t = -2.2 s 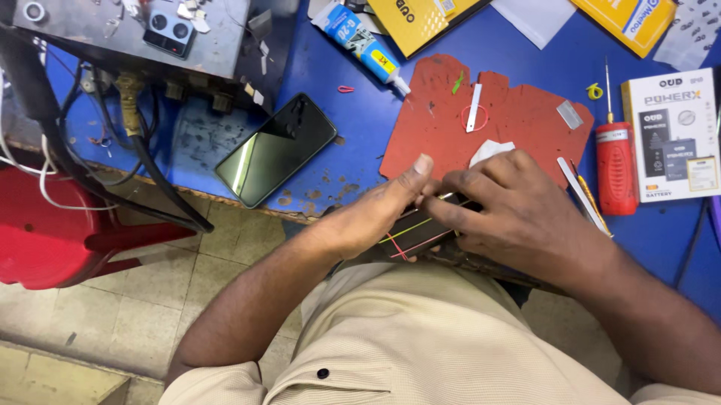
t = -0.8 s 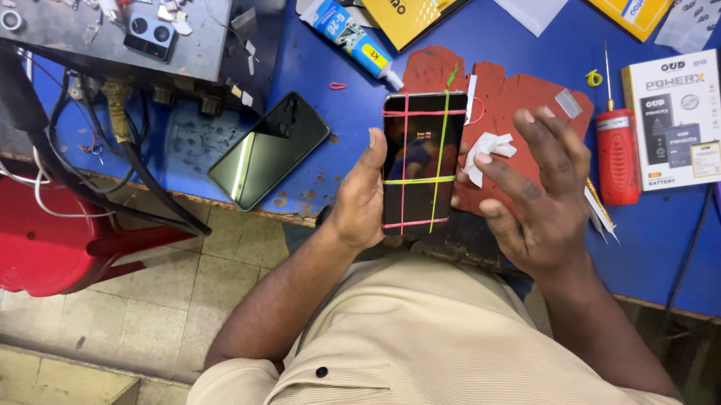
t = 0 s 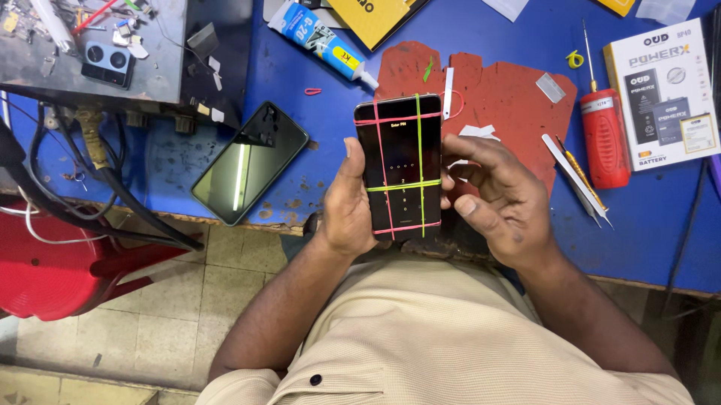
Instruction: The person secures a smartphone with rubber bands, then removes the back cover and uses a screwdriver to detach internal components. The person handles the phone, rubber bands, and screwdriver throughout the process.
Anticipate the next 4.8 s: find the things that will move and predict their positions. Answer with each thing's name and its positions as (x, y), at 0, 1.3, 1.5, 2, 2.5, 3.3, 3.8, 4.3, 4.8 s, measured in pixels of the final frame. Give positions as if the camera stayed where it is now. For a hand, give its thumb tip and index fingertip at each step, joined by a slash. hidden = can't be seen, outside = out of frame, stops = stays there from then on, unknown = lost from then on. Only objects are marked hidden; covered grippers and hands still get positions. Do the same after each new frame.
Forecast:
left hand: (343, 138)/(427, 138) (349, 143)/(430, 145) (353, 147)/(433, 146) (353, 148)/(432, 146) (349, 146)/(428, 146) (349, 148)/(428, 149) (352, 150)/(433, 149) (352, 149)/(431, 147) (344, 138)/(427, 136)
right hand: (459, 200)/(451, 144) (456, 204)/(450, 146) (457, 204)/(451, 141) (459, 203)/(452, 144) (461, 204)/(452, 154) (454, 208)/(450, 160) (457, 203)/(451, 144) (452, 205)/(449, 142) (468, 196)/(467, 136)

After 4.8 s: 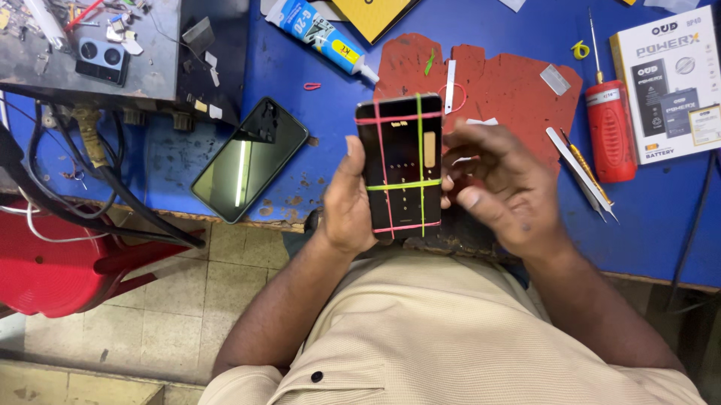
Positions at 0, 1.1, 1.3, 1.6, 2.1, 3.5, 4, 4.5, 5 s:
smartphone wrapped in rubber bands: (401, 166) (362, 179) (316, 214) outside hidden hidden hidden hidden hidden
black smartphone body with battery: hidden hidden hidden hidden hidden (687, 92) (483, 170) (465, 171) (433, 175)
phone display panel: hidden hidden hidden hidden hidden (687, 92) (481, 168) (463, 169) (433, 174)
crumpled white tissue: (481, 124) (481, 124) (481, 124) (481, 124) (481, 124) (440, 135) (354, 50) (323, 49) (355, 59)
flat white strip: (451, 85) (451, 85) (451, 85) (451, 85) (451, 85) (451, 85) (403, 59) (407, 41) (407, 41)
red rubber band loop: (453, 97) (453, 97) (453, 97) (453, 97) (453, 97) (453, 97) (397, 80) (387, 77) (376, 74)
green rubber band scrap: (429, 62) (429, 62) (429, 62) (429, 62) (429, 62) (429, 62) (388, 59) (378, 45) (388, 42)
black charging cable: (692, 223) hidden hidden hidden hidden (646, 241) (664, 221) (649, 215) (629, 210)
left hand: (341, 135)/(427, 131) (338, 170)/(378, 144) (303, 211)/(310, 161) outside (31, 39)/(12, 20) (433, 181)/(457, 143) (351, 81)/(362, 55) (370, 102)/(377, 64) (406, 202)/(434, 122)
right hand: (468, 193)/(468, 131) (515, 205)/(535, 166) (511, 206)/(527, 177) (509, 202)/(513, 192) (572, 174)/(576, 167) (639, 141)/outside (468, 205)/(510, 129) (450, 209)/(485, 133) (438, 225)/(455, 140)

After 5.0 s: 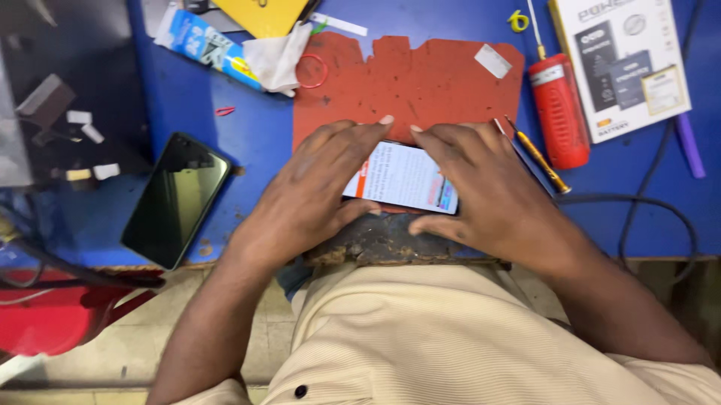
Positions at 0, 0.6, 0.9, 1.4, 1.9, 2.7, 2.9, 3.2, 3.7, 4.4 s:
phone display panel: (400, 177) (398, 176) (395, 173) (398, 173) (394, 174) (461, 169) (478, 184) (489, 206) (485, 205) (412, 178)
black charging cable: (636, 200) (639, 191) (635, 183) stops
left hand: (376, 211)/(389, 119) (370, 215)/(366, 120) (354, 209)/(361, 111) (360, 223)/(324, 107) (345, 212)/(334, 116) (361, 208)/(337, 106) (360, 209)/(351, 114) (360, 211)/(363, 117) (361, 217)/(374, 111) (354, 217)/(367, 108)
right hand: (415, 231)/(420, 133) (484, 191)/(492, 177) (466, 192)/(486, 149) (422, 219)/(423, 130) (419, 220)/(423, 126) (442, 222)/(489, 134) (445, 221)/(503, 133) (444, 223)/(502, 146) (444, 224)/(495, 146) (424, 212)/(472, 136)

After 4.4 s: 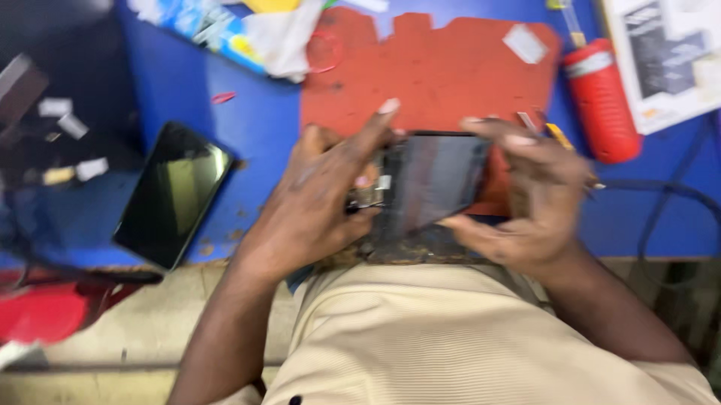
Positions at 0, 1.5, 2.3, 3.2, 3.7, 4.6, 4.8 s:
black smartphone body with battery: (406, 180) (416, 171) (408, 166) (404, 163) (404, 163) (402, 163) (428, 160)
phone display panel: (434, 182) (415, 157) (534, 140) (556, 142) (508, 125) (553, 156) (516, 158)
left hand: (365, 218)/(387, 103) (374, 206)/(376, 110) (364, 199)/(347, 102) (302, 147)/(314, 119) (329, 159)/(329, 118) (353, 175)/(346, 122) (342, 164)/(328, 116)
right hand: (443, 218)/(509, 142) (433, 207)/(434, 118) (467, 217)/(521, 96) (464, 207)/(530, 96) (460, 206)/(532, 94) (472, 212)/(524, 100) (449, 215)/(513, 80)

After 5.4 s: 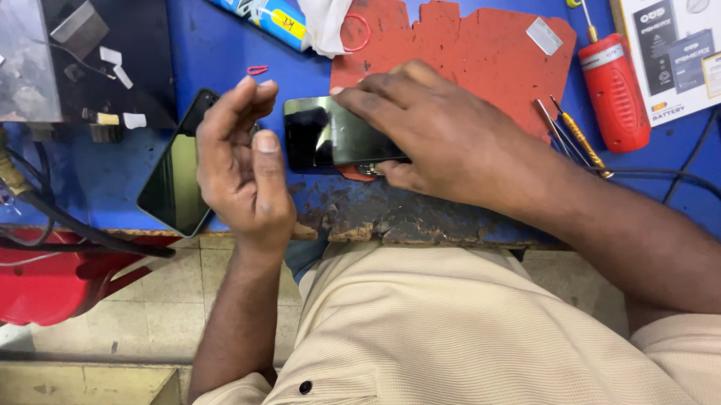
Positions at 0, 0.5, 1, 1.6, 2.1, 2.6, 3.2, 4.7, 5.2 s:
black smartphone body with battery: (377, 166) (377, 166) (377, 166) (377, 166) (428, 143) stops
phone display panel: (344, 133) (354, 121) (342, 117) stops
thin gold screwdriver: (582, 139) (567, 127) (556, 119) (658, 97) (564, 160) (547, 160) (496, 163) (505, 179) (531, 162)
left hand: (261, 131)/(242, 90) (306, 128)/(293, 90) (390, 182)/(408, 173) (434, 209)/(449, 187) (438, 204)/(452, 181) (437, 203)/(449, 178) (440, 204)/(449, 181) (439, 205)/(451, 177) (436, 212)/(461, 175)
right hand: (386, 175)/(341, 90) (489, 127)/(490, 79) (569, 148)/(575, 135) (636, 143)/(637, 131) (533, 180)/(575, 153) (518, 178)/(547, 146) (481, 193)/(491, 169) (486, 185)/(482, 168) (511, 188)/(506, 163)

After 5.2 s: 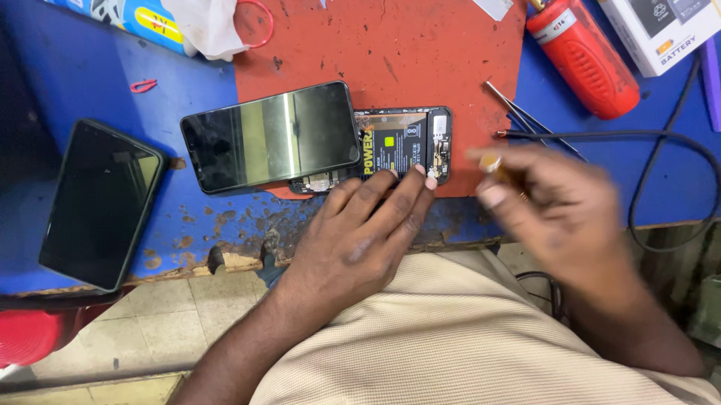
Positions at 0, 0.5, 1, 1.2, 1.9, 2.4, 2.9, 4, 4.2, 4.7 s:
black smartphone body with battery: (376, 147) (372, 149) (377, 151) (375, 152) (406, 163) (424, 165) (426, 164) (434, 172) (435, 158) (438, 154)
thin gold screwdriver: (501, 171) (515, 172) (517, 152) (511, 152) (492, 150) (477, 149) (473, 143) (492, 151) (533, 158) (510, 148)
left hand: (403, 227)/(426, 183) (406, 226)/(439, 173) (420, 233)/(436, 194) (411, 233)/(429, 197) (382, 154)/(389, 133) (418, 136)/(423, 130) (418, 136)/(424, 130) (434, 153)/(451, 134) (428, 152)/(445, 112) (433, 185)/(441, 119)
right hand: (486, 191)/(478, 161) (519, 169)/(561, 142) (511, 149)/(536, 129) (510, 152)/(536, 133) (508, 146)/(471, 142) (487, 133)/(485, 127) (497, 128)/(483, 124) (512, 140)/(530, 123) (515, 149)/(543, 131) (504, 147)/(546, 123)

